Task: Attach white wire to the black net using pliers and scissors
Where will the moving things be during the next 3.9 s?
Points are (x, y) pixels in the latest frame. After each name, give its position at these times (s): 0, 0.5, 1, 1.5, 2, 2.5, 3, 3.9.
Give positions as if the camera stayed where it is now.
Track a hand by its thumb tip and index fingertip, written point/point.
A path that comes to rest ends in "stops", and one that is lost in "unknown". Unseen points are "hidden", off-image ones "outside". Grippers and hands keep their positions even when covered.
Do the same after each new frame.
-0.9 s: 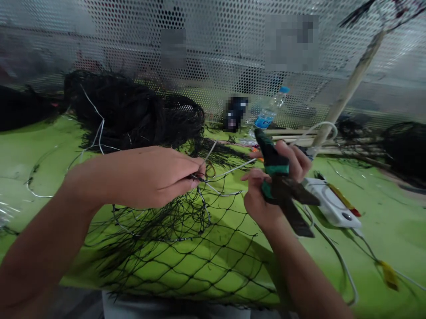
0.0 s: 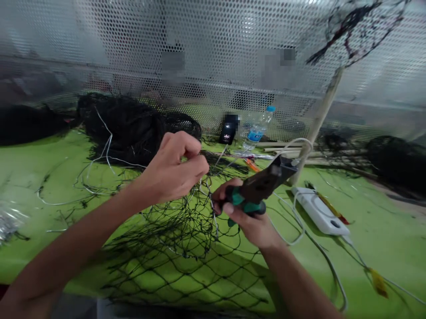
green and black pliers: (253, 192) (232, 210) (231, 198) (249, 189) (224, 195) (218, 196) stops
black net piece: (185, 248) (178, 257) (177, 261) (183, 257) (173, 247) (179, 247) stops
white wire hoop: (203, 182) (204, 194) (202, 196) (202, 165) (207, 162) (196, 143) (193, 136) (194, 139)
left hand: (200, 162)/(197, 173) (204, 185)/(200, 190) (197, 205)/(192, 208) (189, 170)/(194, 171) (198, 161)/(196, 169) (200, 171)/(210, 173) (199, 175)/(214, 177) (205, 172)/(211, 175)
right hand: (224, 204)/(223, 198) (200, 211)/(208, 207) (209, 202)/(209, 201) (224, 189)/(222, 187) (205, 202)/(200, 188) (199, 204)/(195, 188) unknown

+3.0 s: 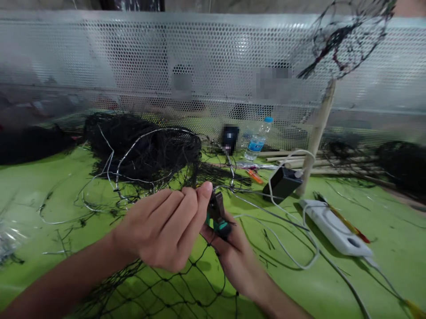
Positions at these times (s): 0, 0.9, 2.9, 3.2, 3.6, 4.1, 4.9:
black net piece: (166, 282) (170, 279) (169, 273) (168, 275) (169, 274) (169, 276) (174, 270)
white wire hoop: (186, 155) (188, 158) (183, 153) (181, 155) (182, 158) (185, 160) (191, 171)
left hand: (194, 194)/(209, 196) (200, 191)/(206, 194) (205, 188)/(206, 187) (203, 187)/(206, 186) (200, 186)/(205, 184) (198, 189)/(205, 182) (200, 192)/(207, 187)

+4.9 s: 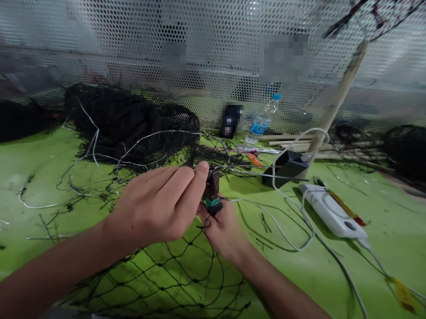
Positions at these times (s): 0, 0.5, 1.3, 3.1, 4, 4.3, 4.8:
green and black pliers: (212, 195) (212, 194) (209, 195) hidden hidden (212, 206) (213, 204)
black net piece: (163, 264) (162, 265) (162, 267) (177, 290) (158, 292) (156, 292) (156, 285)
white wire hoop: (186, 149) (189, 151) (209, 167) (222, 184) (208, 177) stops
left hand: (197, 174)/(205, 168) (197, 175)/(201, 171) (195, 168)/(192, 179) (204, 191)/(196, 213) (192, 181)/(193, 194) (192, 178)/(189, 196) (194, 178)/(186, 194)

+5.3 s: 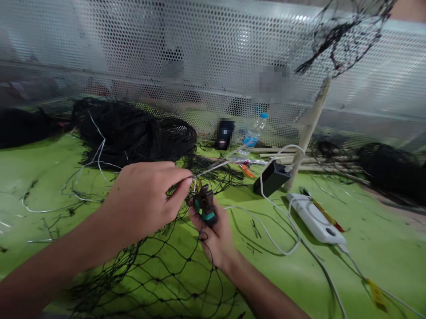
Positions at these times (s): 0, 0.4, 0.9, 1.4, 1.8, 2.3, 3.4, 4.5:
green and black pliers: (206, 206) (228, 203) (220, 207) (209, 207) (211, 210) (213, 206) (217, 209) (228, 196)
black net piece: (160, 268) (151, 256) (150, 258) (167, 265) (177, 268) (180, 274) (178, 275) (159, 260)
white wire hoop: (198, 175) (186, 159) (192, 163) (207, 179) (209, 185) (215, 187) (211, 205) (196, 174)
left hand: (187, 177)/(186, 182) (177, 162)/(181, 167) (179, 166)/(188, 160) (194, 182)/(200, 183) (195, 187)/(199, 188) (200, 195)/(196, 208) (200, 202)/(189, 231) (186, 178)/(181, 187)
right hand: (190, 209)/(190, 201) (207, 201)/(205, 194) (202, 204)/(200, 197) (192, 206)/(192, 195) (191, 209)/(191, 198) (195, 205)/(196, 193) (206, 212)/(206, 195) (208, 198)/(208, 195)

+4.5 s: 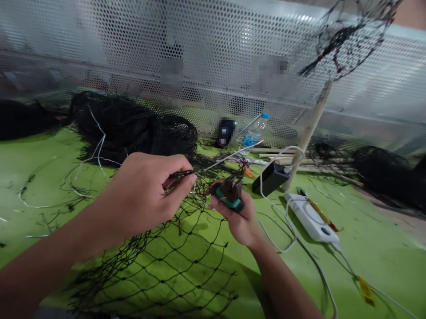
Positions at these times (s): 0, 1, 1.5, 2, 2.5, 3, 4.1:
green and black pliers: (230, 195) (225, 199) (223, 198) (220, 200) (221, 200) (221, 199) (220, 196)
black net piece: (163, 257) (167, 265) (168, 264) (168, 260) stops
white wire hoop: (200, 172) (210, 186) (209, 184) (206, 185) (206, 186) (206, 186) (209, 179)
left hand: (190, 176)/(184, 185) (197, 188)/(199, 194) (195, 185)/(194, 197) (197, 184)/(187, 202) (195, 184)/(187, 204) (198, 184)/(193, 197) (198, 182)/(205, 179)
right hand: (210, 196)/(210, 194) (210, 197)/(213, 196) (209, 199)/(212, 198) (207, 199)/(211, 200) (207, 199)/(213, 203) (206, 200)/(209, 201) (207, 199)/(209, 197)

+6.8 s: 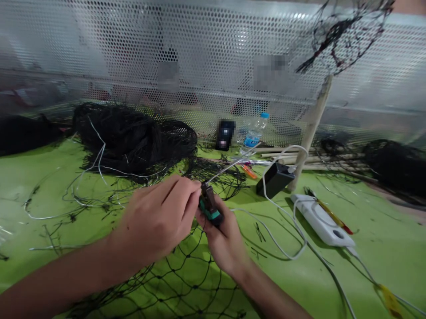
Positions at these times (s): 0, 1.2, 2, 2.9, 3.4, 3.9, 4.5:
black net piece: (168, 275) (175, 281) (159, 273) (188, 264) (194, 265) (187, 275) (174, 274)
white wire hoop: (208, 182) (217, 186) (205, 180) (196, 168) (190, 165) (190, 169) (204, 180)
left hand: (197, 187)/(197, 192) (198, 195)/(208, 187) (197, 183)/(195, 187) (198, 197)/(202, 192) (200, 199)/(204, 193) (202, 197)/(203, 199) (190, 189)/(196, 185)

